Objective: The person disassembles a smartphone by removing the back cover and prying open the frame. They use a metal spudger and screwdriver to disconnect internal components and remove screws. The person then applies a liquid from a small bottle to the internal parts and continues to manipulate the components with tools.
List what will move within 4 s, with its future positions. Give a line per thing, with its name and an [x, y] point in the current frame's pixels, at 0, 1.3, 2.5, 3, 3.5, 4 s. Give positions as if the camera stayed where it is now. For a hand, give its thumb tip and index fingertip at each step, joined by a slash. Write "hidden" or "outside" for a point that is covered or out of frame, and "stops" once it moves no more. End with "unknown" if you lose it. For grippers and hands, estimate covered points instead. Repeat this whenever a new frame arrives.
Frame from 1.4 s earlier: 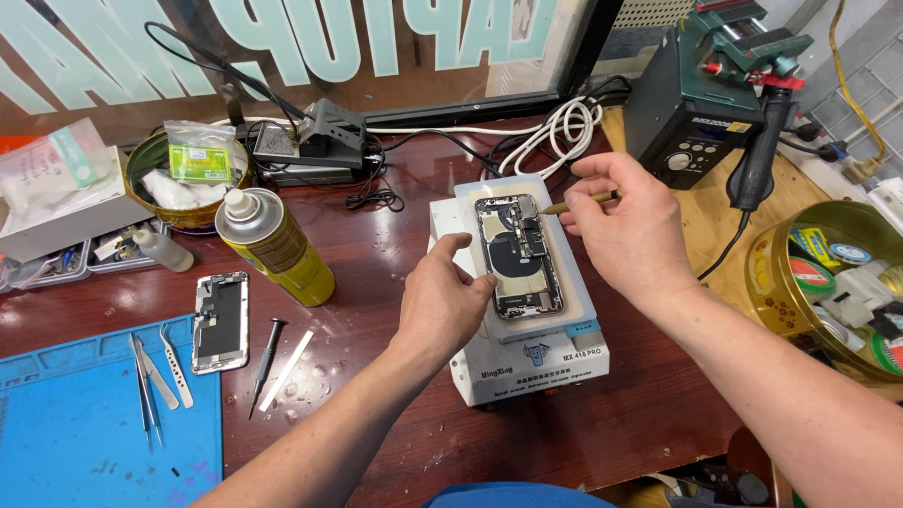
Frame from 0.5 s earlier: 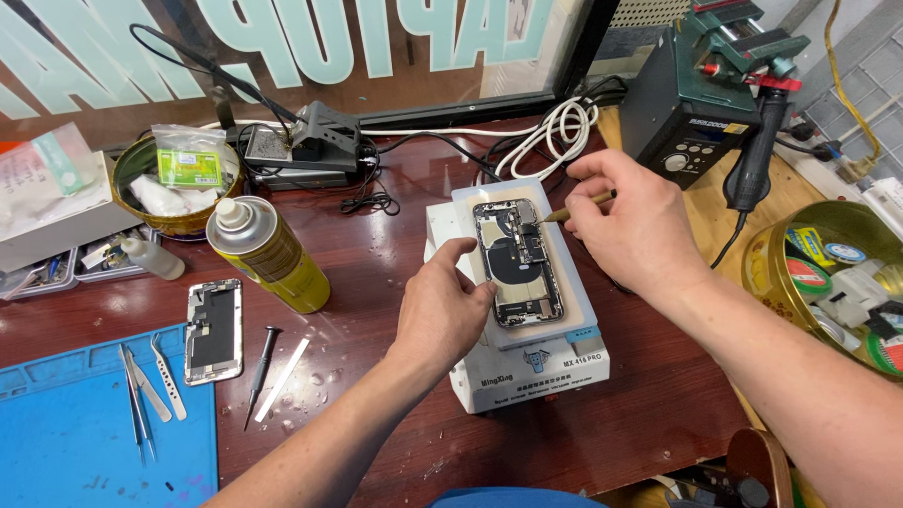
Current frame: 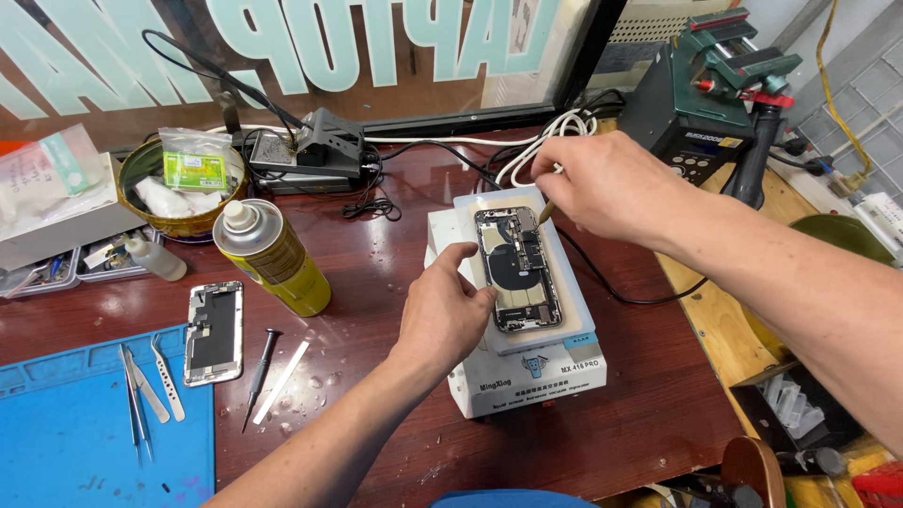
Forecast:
gold precision screwdriver: [549, 209] [549, 211] [535, 212] [592, 206] [636, 211] [559, 226]
left hand: [492, 293]/[470, 247] [493, 298]/[462, 247] [453, 241]/[452, 246] [450, 221]/[450, 221] [431, 220]/[431, 206] [493, 306]/[471, 258]
right hand: [540, 181]/[541, 174] [553, 196]/[539, 188] [543, 195]/[541, 181] [609, 190]/[605, 177] [637, 180]/[641, 140] [532, 243]/[555, 221]

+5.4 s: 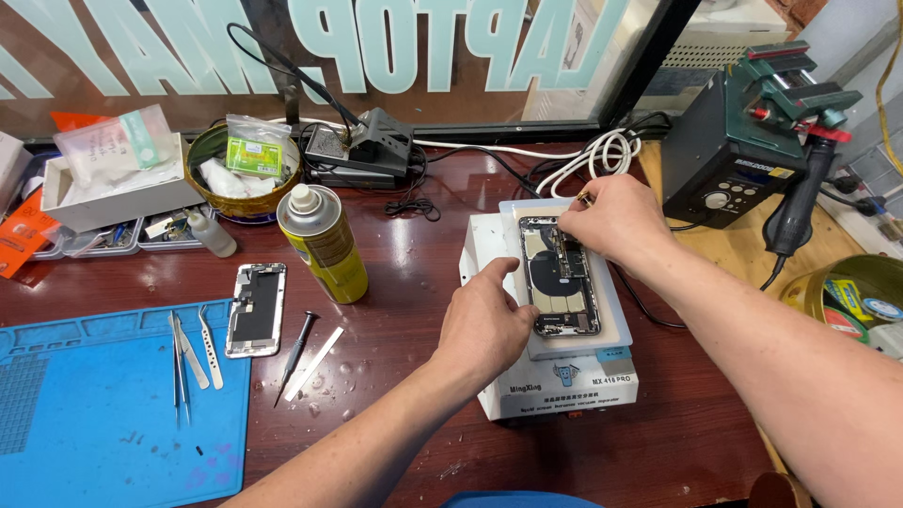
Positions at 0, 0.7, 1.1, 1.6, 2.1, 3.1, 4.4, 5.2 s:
gold precision screwdriver: [578, 205] [568, 201] [557, 205] [585, 152] [512, 246] [343, 354] stops
flat metal pry strip: [313, 363] [313, 363] [313, 363] [313, 363] [313, 363] [313, 363] [554, 184] [642, 154]
left hand: [530, 314]/[509, 261] [531, 312]/[511, 260] [531, 312]/[509, 260] [530, 312]/[509, 262] [500, 294]/[488, 260] [310, 356]/[311, 354] [529, 218]/[523, 224] [526, 280]/[505, 243]
right hand: [564, 215]/[578, 212] [555, 217]/[559, 211] [570, 219]/[559, 210] [575, 132]/[575, 158] [506, 217]/[506, 239] [455, 352]/[442, 338] [565, 195]/[553, 208] [612, 169]/[605, 172]

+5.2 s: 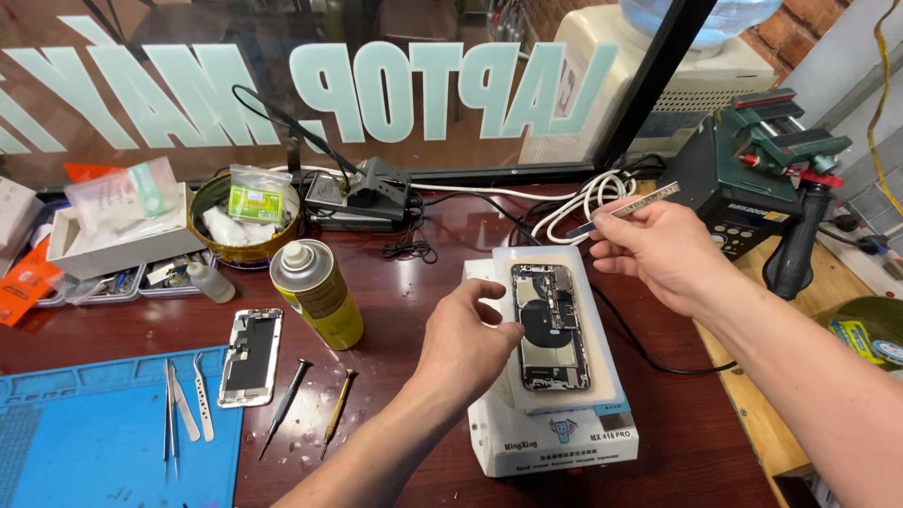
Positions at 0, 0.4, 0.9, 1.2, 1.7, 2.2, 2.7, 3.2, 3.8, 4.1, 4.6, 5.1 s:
dark gray precision screwdriver: [285, 405] [285, 405] [285, 405] [285, 405] [285, 405] [285, 405] [285, 405] [285, 405] [285, 405] [285, 405] [285, 405] [301, 389]
flat metal pry strip: [625, 210] [587, 234] [591, 242] [586, 234] [585, 234] [586, 239] [588, 234] [588, 239] [595, 235] [531, 265] [386, 372] [390, 382]
left hand: [517, 330]/[496, 291] [515, 345]/[507, 302] [512, 345]/[510, 296] [512, 344]/[509, 298] [514, 344]/[511, 297] [514, 345]/[511, 299] [514, 345]/[510, 298] [514, 343]/[511, 298] [513, 344]/[510, 299] [508, 317]/[497, 296] [401, 395]/[381, 395] [282, 414]/[280, 402]
right hand: [602, 216]/[595, 218] [572, 242]/[566, 241] [579, 252]/[570, 250] [580, 241]/[572, 245] [576, 241]/[568, 246] [575, 249]/[567, 250] [577, 240]/[568, 246] [576, 253]/[567, 253] [580, 245]/[576, 245] [524, 289]/[524, 276] [476, 315]/[467, 300] [483, 380]/[470, 372]

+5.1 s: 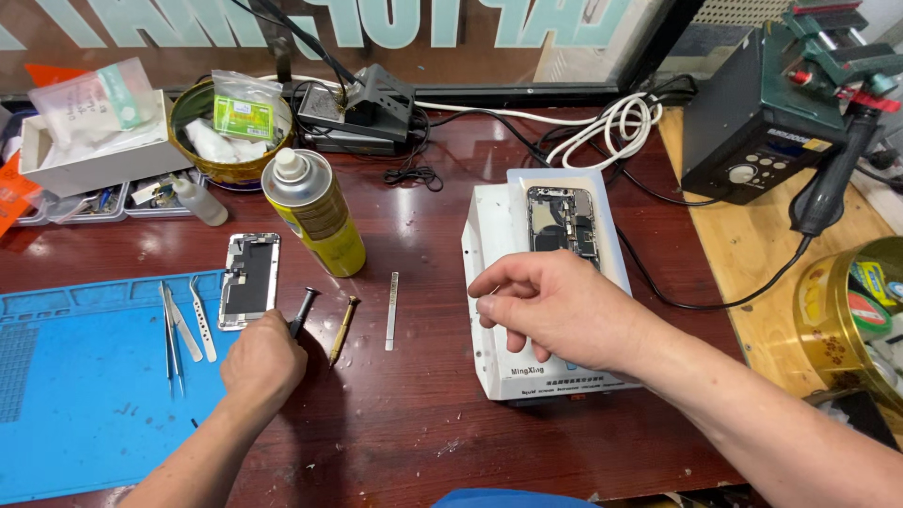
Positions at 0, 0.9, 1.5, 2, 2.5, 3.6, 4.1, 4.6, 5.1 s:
dark gray precision screwdriver: [298, 319] [636, 143] [619, 153] [618, 158] [614, 157] [605, 166] [581, 138] [600, 165] [588, 179]
left hand: [281, 346]/[278, 334] [520, 272]/[508, 244] [519, 280]/[517, 230] [521, 282]/[519, 234] [517, 280]/[520, 234] [514, 276]/[514, 235] [512, 275]/[511, 237] [502, 242]/[498, 207] [506, 216]/[503, 189]
right hand: [488, 307]/[473, 301] [629, 121]/[642, 88] [613, 139]/[621, 113] [612, 141]/[618, 114] [609, 144]/[612, 117] [597, 154]/[590, 119] [560, 164]/[540, 137] [571, 163]/[551, 143] [569, 162]/[561, 148]

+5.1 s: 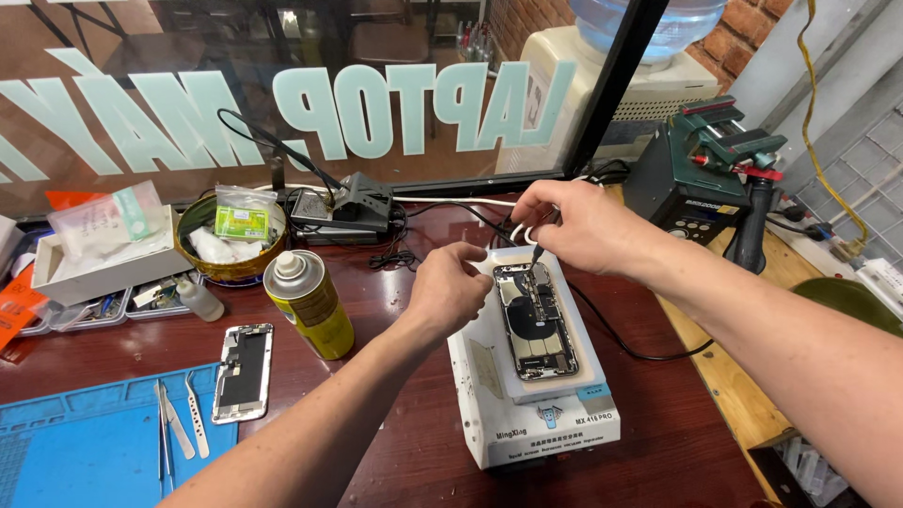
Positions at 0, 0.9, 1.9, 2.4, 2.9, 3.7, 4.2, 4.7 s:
dark gray precision screwdriver: [542, 244] [566, 220] [577, 242] [584, 248] [582, 251] [576, 269] [588, 251] [586, 248]
left hand: [485, 279]/[481, 256] [509, 286]/[504, 272] [506, 280]/[504, 266] [508, 275]/[514, 265] [515, 275]/[519, 267] [516, 271]/[518, 271] [523, 272]/[523, 269] [491, 251]/[483, 254]
right hand: [532, 230]/[525, 220] [565, 221]/[551, 196] [576, 235]/[571, 211] [586, 240]/[589, 223] [584, 238]/[586, 225] [589, 256]/[586, 261] [586, 239]/[588, 233] [585, 232]/[589, 224]

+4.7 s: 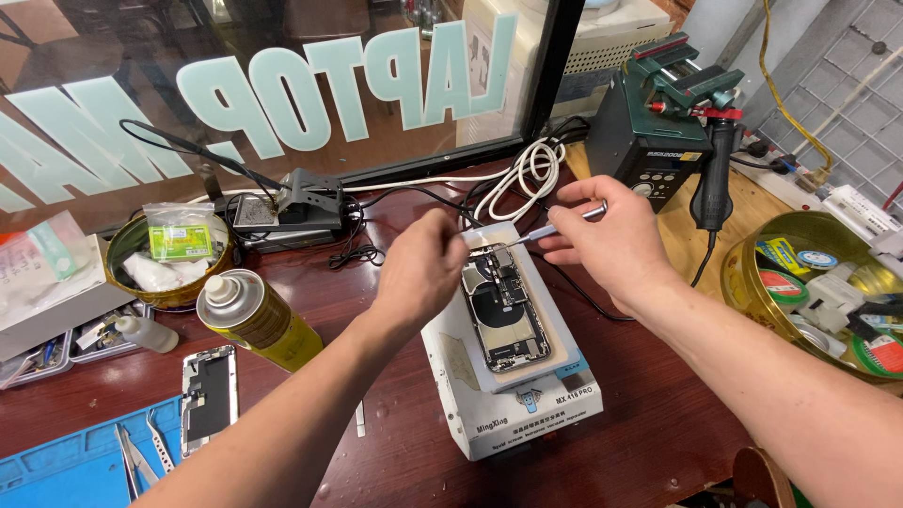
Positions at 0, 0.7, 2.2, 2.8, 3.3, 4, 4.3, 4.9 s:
dark gray precision screwdriver: [553, 227] hidden [376, 451] stops
curved metal tweezers with holes: [159, 443] [159, 443] [159, 443] [159, 443] [159, 443] [155, 421] [210, 502] [535, 250]
left hand: [457, 239]/[449, 243] [292, 403]/[295, 411] [415, 304]/[417, 296] [323, 416]/[299, 416] [364, 396]/[350, 394] [169, 439]/[144, 450] [225, 475]/[231, 481] [483, 354]/[474, 343]
right hand: [552, 209]/[556, 199] [381, 378]/[374, 366] [467, 348]/[458, 343] [526, 294]/[519, 293] [552, 314]/[539, 312] [414, 343]/[404, 338] [432, 352]/[422, 351] [536, 247]/[519, 266]

